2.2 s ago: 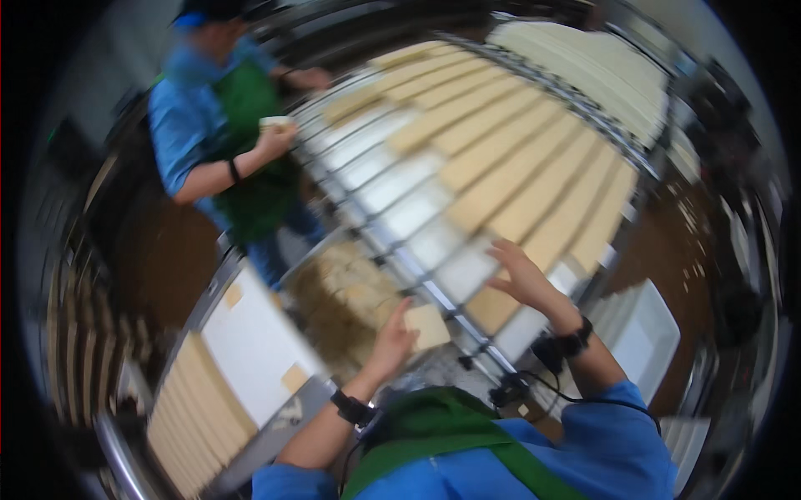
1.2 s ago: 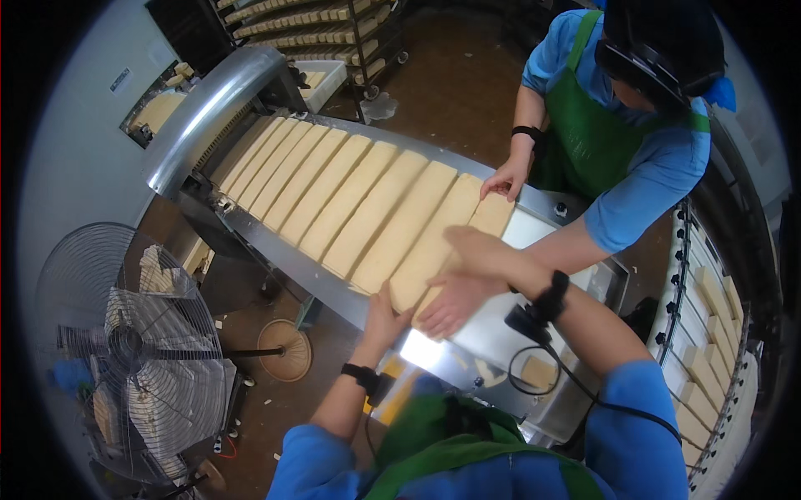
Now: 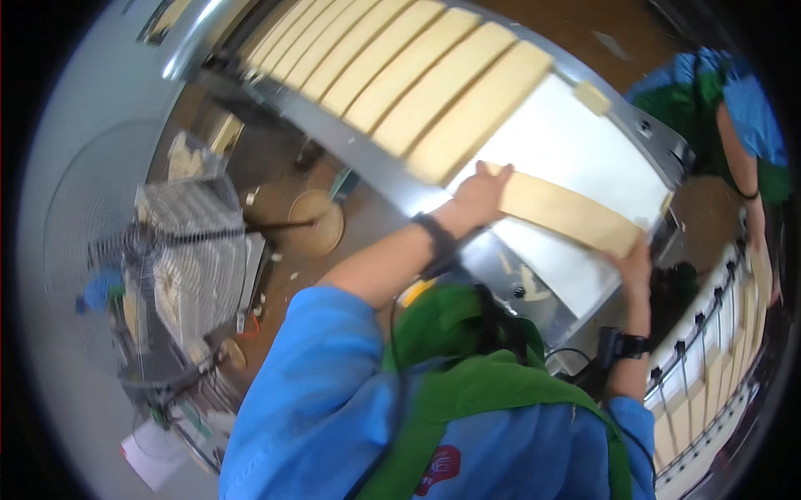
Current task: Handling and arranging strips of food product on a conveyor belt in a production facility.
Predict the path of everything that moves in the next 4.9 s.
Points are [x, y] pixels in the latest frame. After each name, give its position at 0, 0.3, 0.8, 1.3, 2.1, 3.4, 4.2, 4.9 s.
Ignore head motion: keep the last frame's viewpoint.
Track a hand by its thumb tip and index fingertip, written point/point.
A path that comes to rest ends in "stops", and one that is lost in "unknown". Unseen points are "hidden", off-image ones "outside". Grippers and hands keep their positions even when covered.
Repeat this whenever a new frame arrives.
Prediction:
long beige food strip: [566, 210] [597, 257] [589, 450] [578, 461] [589, 476] [597, 479] stops
long beige food strip: [482, 110] [482, 110] [482, 110] [482, 110] hidden [492, 122] [568, 192] [683, 314]
small square food offcut: hidden hidden hidden [557, 444] [577, 432] hidden hidden hidden
left hand: [494, 214]/[499, 168] [541, 246]/[558, 204] [573, 425]/[608, 415] [555, 445]/[581, 434] [577, 430]/[600, 419] [445, 199]/[416, 164] [477, 219]/[486, 166] [644, 284]/[678, 251]
right hand: [603, 244]/[636, 216] [616, 296]/[651, 281] [577, 471]/[607, 470] [581, 455]/[592, 464] [561, 458]/[572, 453] [564, 203]/[577, 161] [608, 186]/[627, 175] [673, 339]/[703, 332]

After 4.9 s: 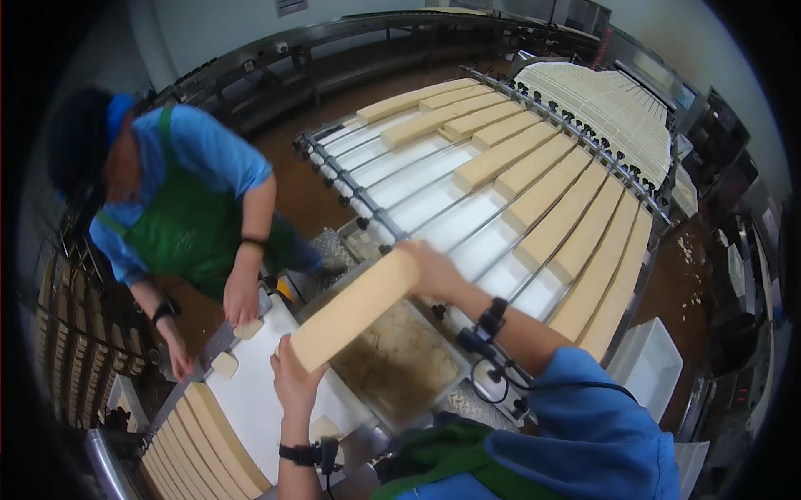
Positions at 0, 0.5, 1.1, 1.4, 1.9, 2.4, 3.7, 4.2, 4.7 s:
long beige food strip: [354, 309] [433, 229] [471, 212] stops
left hand: [322, 367]/[286, 336] [374, 256]/[377, 231] [427, 362]/[430, 351] [474, 472]/[484, 463] outside/[424, 499] outside outside outside outside
right hand: [402, 295]/[398, 245] [467, 216]/[485, 190] [602, 462]/[595, 473] [569, 482]/[562, 489] outside [524, 481]/[530, 485] [406, 455]/[412, 457] [687, 375]/[679, 366] unknown

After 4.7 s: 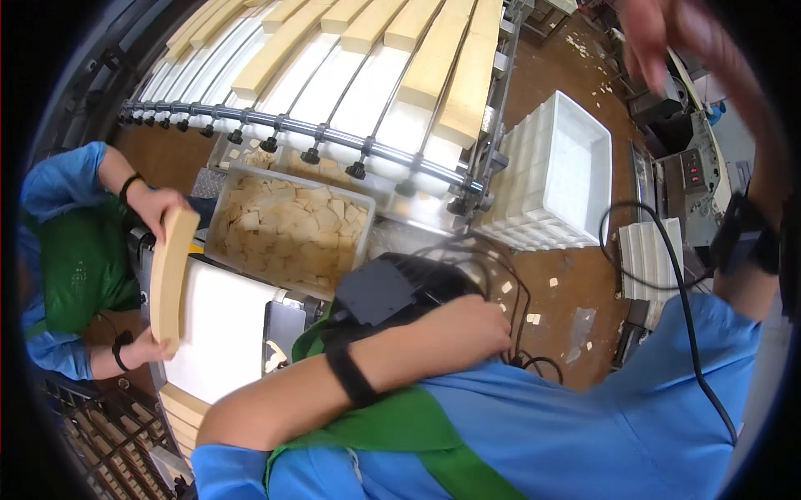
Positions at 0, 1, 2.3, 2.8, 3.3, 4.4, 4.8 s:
left hand: [484, 351]/[492, 349] [460, 338]/[468, 329] [499, 347]/[502, 344] [506, 348]/[514, 342] [532, 354]/[554, 341] [536, 359]/[552, 345] [511, 360]/[513, 351]

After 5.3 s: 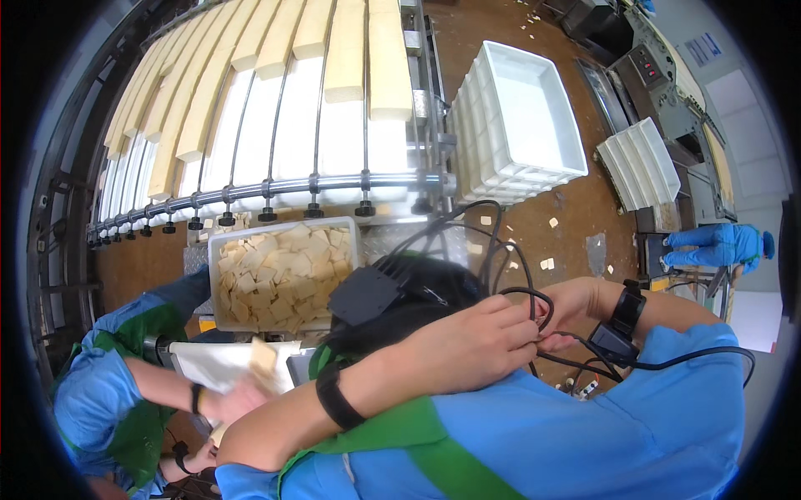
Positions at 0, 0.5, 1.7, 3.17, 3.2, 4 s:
left hand: [513, 356]/[530, 346] [508, 364]/[522, 351] [539, 337]/[548, 314] [538, 368]/[547, 354] [535, 366]/[548, 351] [271, 369]/[287, 354]
right hand: [537, 337]/[530, 340] [532, 333]/[540, 336] [554, 321]/[532, 342] [484, 332]/[489, 347] [489, 332]/[494, 347] [386, 284]/[370, 266]

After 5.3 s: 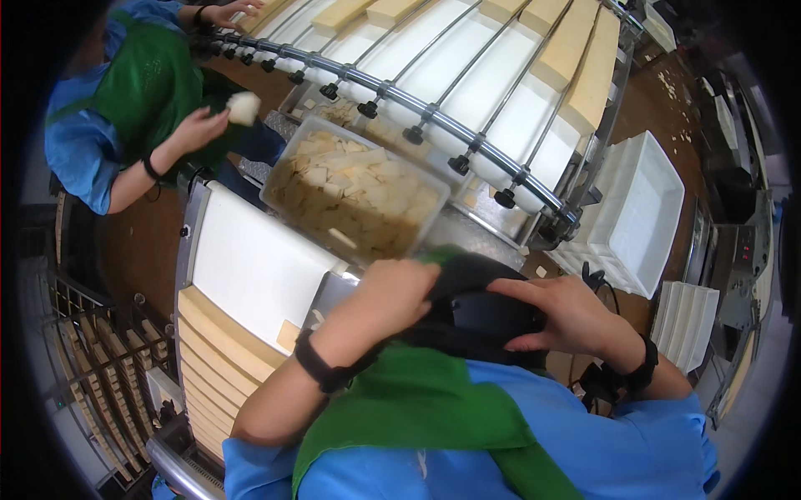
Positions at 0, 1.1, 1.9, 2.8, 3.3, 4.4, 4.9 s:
left hand: [431, 303]/[420, 291] [427, 272]/[418, 270] [446, 320]/[428, 281] [458, 317]/[441, 279] [471, 317]/[448, 283] [461, 321]/[445, 289] [421, 296]/[415, 284]
right hand: [513, 351]/[496, 289] [440, 313]/[430, 293] [516, 321]/[514, 297] [492, 287]/[489, 269] [505, 280]/[496, 264] [507, 321]/[487, 284] [494, 324]/[476, 290]

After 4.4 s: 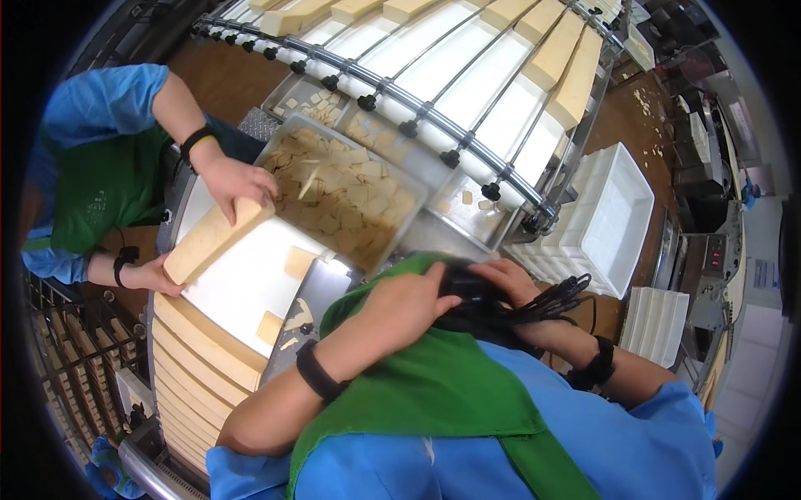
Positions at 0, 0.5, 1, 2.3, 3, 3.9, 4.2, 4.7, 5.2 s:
left hand: [456, 301]/[438, 273] [415, 280]/[407, 269] [416, 266]/[410, 266] [415, 312]/[406, 286] [405, 327]/[413, 316] [408, 318]/[403, 318] [395, 321]/[387, 325] [324, 355]/[325, 355] [338, 405]/[339, 407]
right hand: [497, 304]/[479, 267] [485, 308]/[468, 273] [485, 307]/[469, 272] [554, 338]/[551, 332] [416, 320]/[412, 310] [417, 288]/[414, 282] [509, 261]/[508, 263] [462, 250]/[455, 230] [427, 308]/[435, 298]

